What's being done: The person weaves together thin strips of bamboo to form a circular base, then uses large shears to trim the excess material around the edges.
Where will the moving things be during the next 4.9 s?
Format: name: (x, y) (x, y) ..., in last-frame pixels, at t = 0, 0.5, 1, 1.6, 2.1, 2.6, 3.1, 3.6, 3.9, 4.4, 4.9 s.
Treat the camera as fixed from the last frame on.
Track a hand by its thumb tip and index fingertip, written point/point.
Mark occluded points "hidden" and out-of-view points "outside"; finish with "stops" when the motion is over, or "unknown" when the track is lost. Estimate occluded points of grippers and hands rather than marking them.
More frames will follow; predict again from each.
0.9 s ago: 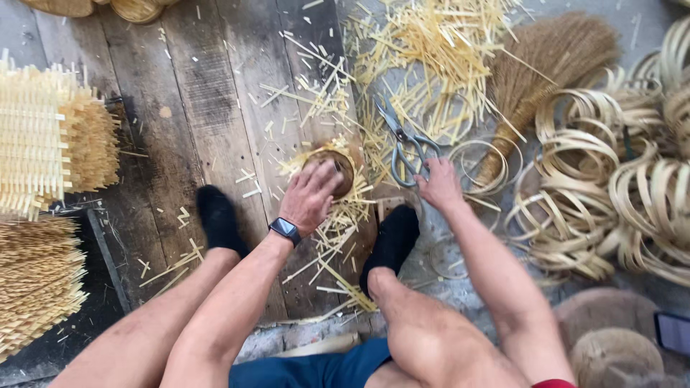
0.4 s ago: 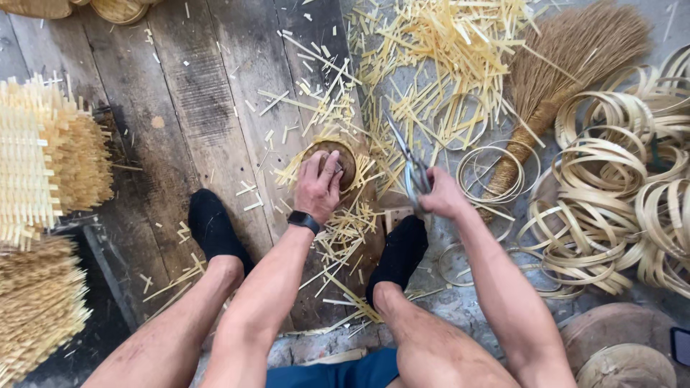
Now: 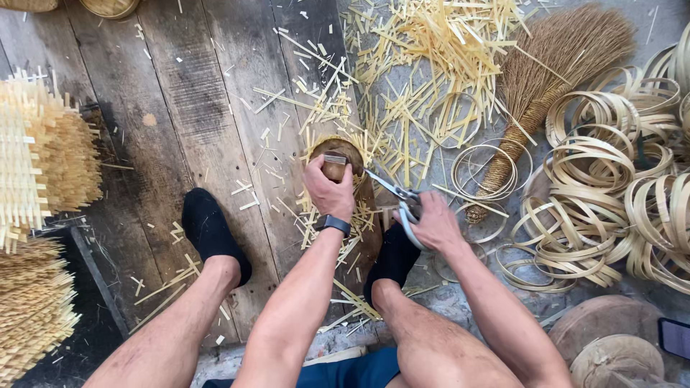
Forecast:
large metal shears: (403, 198) (397, 170) (396, 161) (403, 165) (401, 161) (391, 165) (393, 165) (395, 169) (392, 166) (425, 143) (428, 151)
round wooden mold with block handle: (335, 164) (342, 161) (352, 163) (348, 164) (349, 165) (350, 171) (344, 169) (345, 171) (347, 171) (348, 173) (354, 188)
round woven bamboo base with rim: (336, 161) (344, 159) (352, 161) (347, 163) (348, 164) (349, 169) (345, 168) (345, 170) (347, 171) (352, 173) (357, 184)
left hand: (349, 167)/(321, 157) (356, 165)/(330, 153) (356, 174)/(341, 148) (354, 181)/(351, 148) (350, 182)/(346, 151) (342, 185)/(361, 161) (344, 188)/(350, 155) (351, 188)/(360, 165) (351, 186)/(364, 173) (347, 178)/(344, 155) (345, 159)/(348, 156)
right hand: (393, 215)/(419, 201) (404, 183)/(424, 173) (414, 169)/(429, 165) (426, 167)/(434, 162) (415, 170)/(432, 161) (413, 172)/(426, 163) (411, 172)/(427, 166) (416, 174)/(427, 168) (401, 181)/(426, 161) (422, 167)/(452, 160) (379, 179)/(378, 174)

